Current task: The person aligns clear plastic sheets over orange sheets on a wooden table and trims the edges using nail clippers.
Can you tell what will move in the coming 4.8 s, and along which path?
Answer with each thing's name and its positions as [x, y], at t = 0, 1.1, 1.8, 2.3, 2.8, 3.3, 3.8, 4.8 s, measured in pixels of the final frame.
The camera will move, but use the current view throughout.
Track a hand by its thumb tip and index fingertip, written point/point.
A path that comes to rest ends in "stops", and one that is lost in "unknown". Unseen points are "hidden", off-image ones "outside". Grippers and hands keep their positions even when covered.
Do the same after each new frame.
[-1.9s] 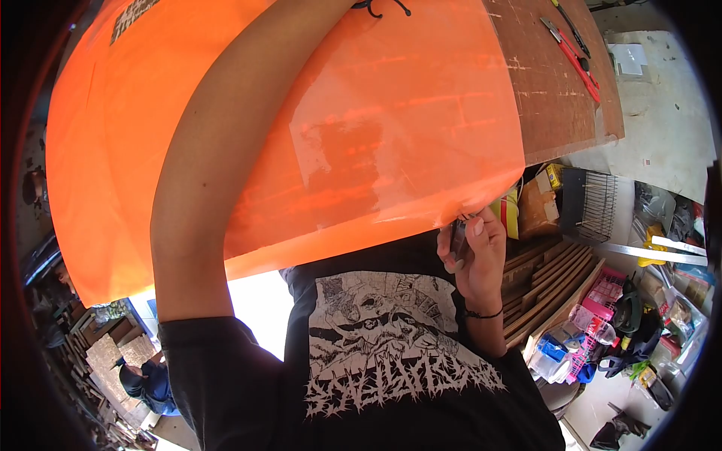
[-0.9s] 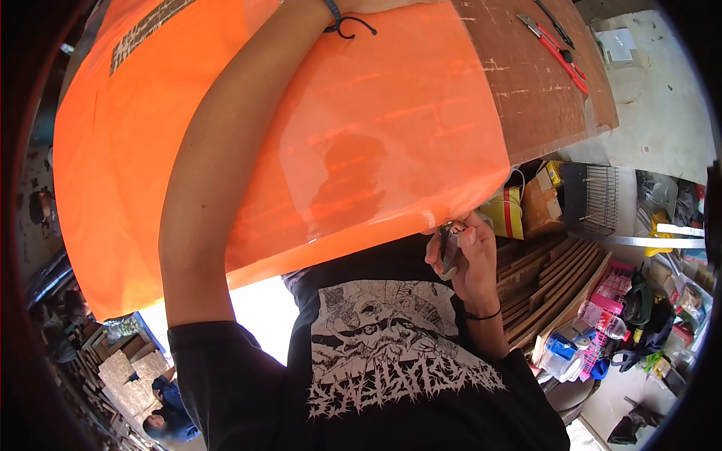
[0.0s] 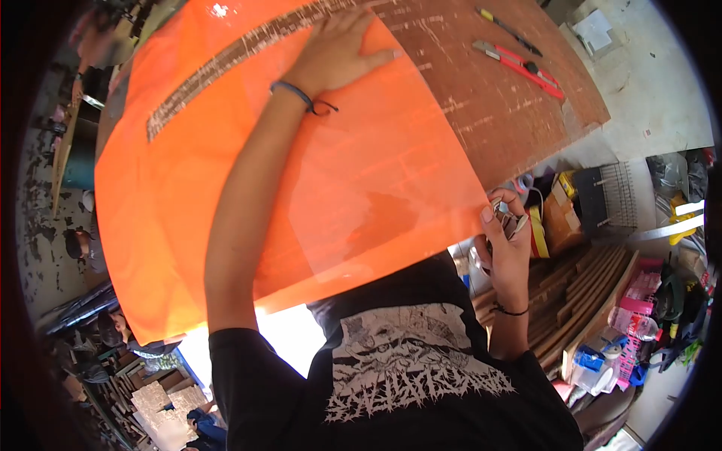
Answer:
small metal clipper or stapler: [507, 220] [409, 33] [583, 175] [485, 219] [471, 235] [439, 278] [429, 274] [395, 286]
orange sheet: [302, 178] [259, 171] [234, 108] [268, 106] [294, 130] [306, 135] [306, 136] [293, 153]
clear plastic sheet: [378, 152] [345, 125] [422, 177] [332, 180] [334, 187] [340, 189] [339, 190] [326, 199]
left hand: [395, 52]/[368, 4] [220, 323]/[252, 310] [64, 141]/[87, 133] [182, 106]/[180, 96] [249, 313]/[255, 288] [393, 262]/[388, 245] [376, 264]/[381, 255] [370, 265]/[380, 258]
right hand: [485, 205]/[492, 195] [389, 44]/[398, 29] [563, 144]/[573, 144] [458, 195]/[475, 188] [441, 225]/[457, 210] [442, 269]/[433, 247] [436, 258]/[420, 237] [394, 262]/[383, 258]

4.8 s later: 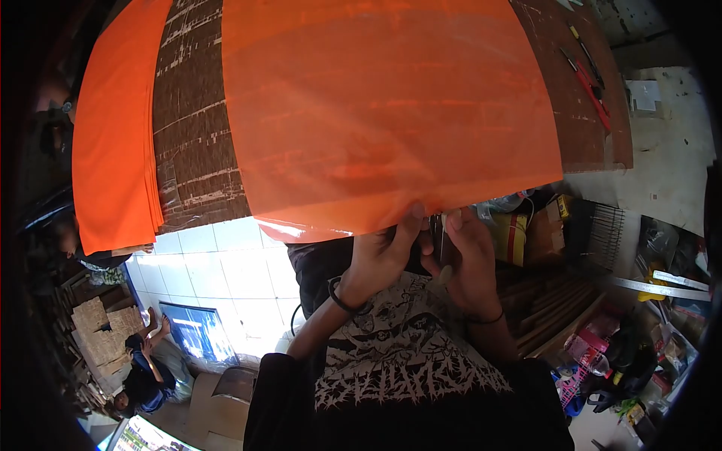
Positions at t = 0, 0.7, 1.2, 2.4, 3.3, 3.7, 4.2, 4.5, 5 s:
small metal clipper or stapler: [440, 240] [437, 238] [436, 238] [538, 69] [583, 3] [635, 175] [426, 252] [414, 241] [403, 240]
orange sheet: [372, 51] [367, 51] [368, 41] outside outside [424, 49] [403, 55] [404, 59] [398, 60]
clear plastic sheet: [389, 116] [387, 115] [385, 111] [261, 56] [249, 55] [338, 55] [334, 64] stops
left hand: [414, 208]/[424, 204] [415, 205]/[425, 204] [411, 208]/[424, 205] [178, 111]/[179, 94] [171, 122]/[170, 103] [267, 144]/[231, 95] [299, 234]/[262, 218] [334, 212]/[353, 211] [334, 198]/[345, 197]
right hand: [451, 211]/[431, 205] [448, 209]/[432, 203] [443, 211]/[427, 197] [505, 55]/[511, 45] outside [631, 150]/[632, 153] [436, 241]/[423, 206] [422, 230]/[403, 203] [418, 219]/[386, 205]

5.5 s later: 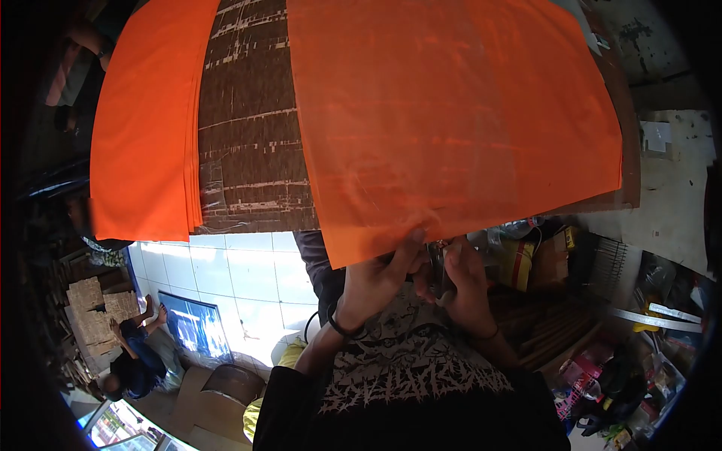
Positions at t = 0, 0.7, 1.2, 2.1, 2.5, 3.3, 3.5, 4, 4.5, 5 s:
small metal clipper or stapler: [438, 267] [439, 268] [437, 270] [435, 266] [434, 268] [431, 269] [430, 268] [599, 251] [578, 19] outside
clear plastic sheet: [400, 104] [403, 100] [401, 109] [399, 117] [401, 115] [401, 111] [403, 108] [374, 75] [358, 74] [357, 75]
left hand: [416, 229]/[426, 223] [405, 229]/[421, 217] [401, 222]/[415, 215] [401, 224]/[418, 230] [400, 223]/[414, 238] [402, 226]/[421, 223] [402, 227]/[418, 220] [279, 196]/[299, 189] [392, 237]/[416, 148] [422, 235]/[441, 168]
right hand: [449, 246]/[426, 230] [454, 243]/[426, 223] [452, 241]/[424, 225] [447, 243]/[423, 223] [445, 241]/[424, 220] [441, 241]/[424, 220] [440, 239]/[424, 217] [587, 223]/[589, 228] [569, 15]/[579, 16] [561, 1]/outside

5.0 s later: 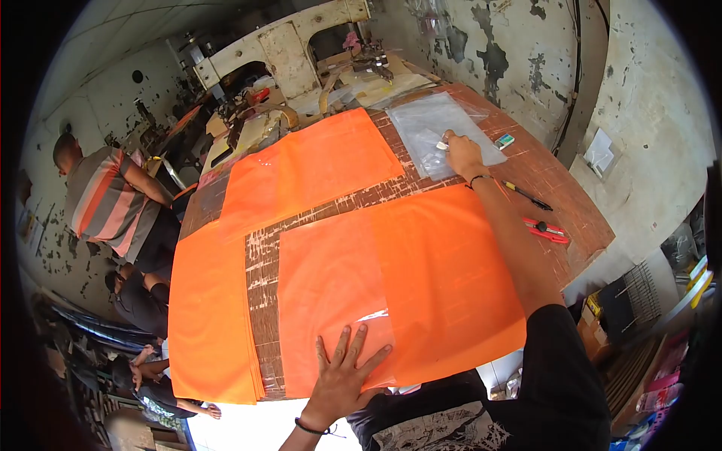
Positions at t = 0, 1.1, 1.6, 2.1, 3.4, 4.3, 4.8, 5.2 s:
small metal clipper or stapler: [443, 144] [468, 23] [453, 137] [461, 110] [514, 340] [559, 319] [578, 323] [577, 321]
orange sheet: [400, 288] [400, 288] [400, 288] [400, 288] [400, 288] [412, 284] [421, 288] [421, 287]
clear plastic sheet: [333, 302] [333, 302] [333, 302] [333, 302] [333, 302] [333, 302] [351, 304] [341, 302]
clear plastic sheet: [440, 132] [442, 53] [433, 127] [442, 133] [459, 261] [480, 280] [498, 280] [498, 277]
left hand: [390, 385]/[386, 346] [453, 162]/[440, 140] [415, 156]/[408, 142] [435, 158]/[425, 125] [428, 199]/[418, 184] [455, 201]/[443, 173] [309, 256]/[294, 231] [289, 240]/[288, 237]
right hand: [450, 149]/[451, 139] [466, 28]/[462, 12] [456, 138]/[456, 131] [446, 119]/[454, 119] [503, 329]/[504, 321] [537, 316]/[549, 319] [554, 319]/[567, 321] [554, 314]/[565, 318]

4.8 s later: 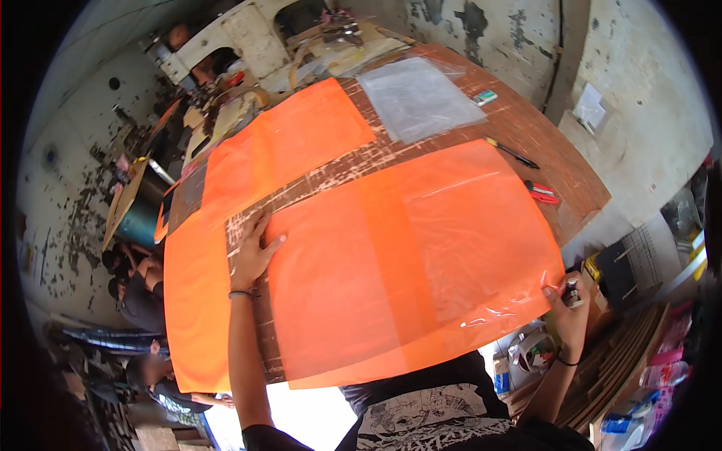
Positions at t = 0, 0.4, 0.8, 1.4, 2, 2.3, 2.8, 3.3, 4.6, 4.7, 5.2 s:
small metal clipper or stapler: [572, 293] [571, 292] [516, 308] [478, 300] [486, 295] [487, 296] [497, 303] stops
orange sheet: [406, 257] [400, 259] [332, 269] [321, 285] [326, 282] [327, 278] [332, 271] [331, 268] [331, 265] [328, 269] [325, 274]
clear plastic sheet: [329, 280] [316, 280] [253, 293] [251, 307] [252, 301] stops
clear plastic sheet: [482, 246] [480, 244] [411, 267] [371, 281] [375, 277] [380, 280] [392, 278] [386, 269] stops
left hand: [284, 235]/[267, 211] [260, 221]/[260, 218] [183, 236]/[169, 223] [212, 267]/[199, 251] [370, 242]/[355, 198] [373, 241]/[357, 197] [384, 248]/[375, 202] [439, 285]/[451, 241] [430, 276]/[449, 258] [413, 251]/[420, 222] unknown
right hand: [545, 288]/[560, 290] [545, 283]/[558, 287] [483, 299]/[501, 300] [452, 298]/[461, 292] [460, 297]/[466, 285] [463, 296]/[467, 288] [474, 298]/[476, 303] [472, 296]/[476, 299] [470, 299]/[475, 312] stops

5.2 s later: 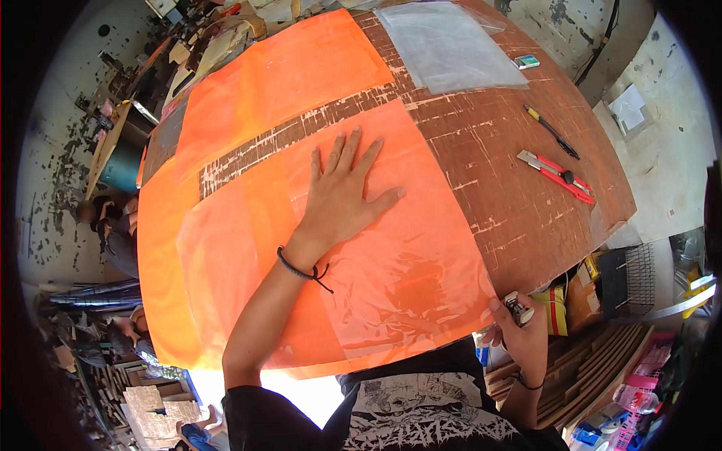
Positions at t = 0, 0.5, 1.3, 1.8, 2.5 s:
orange sheet: [316, 242] [313, 250] [316, 255] [310, 256] [319, 259]

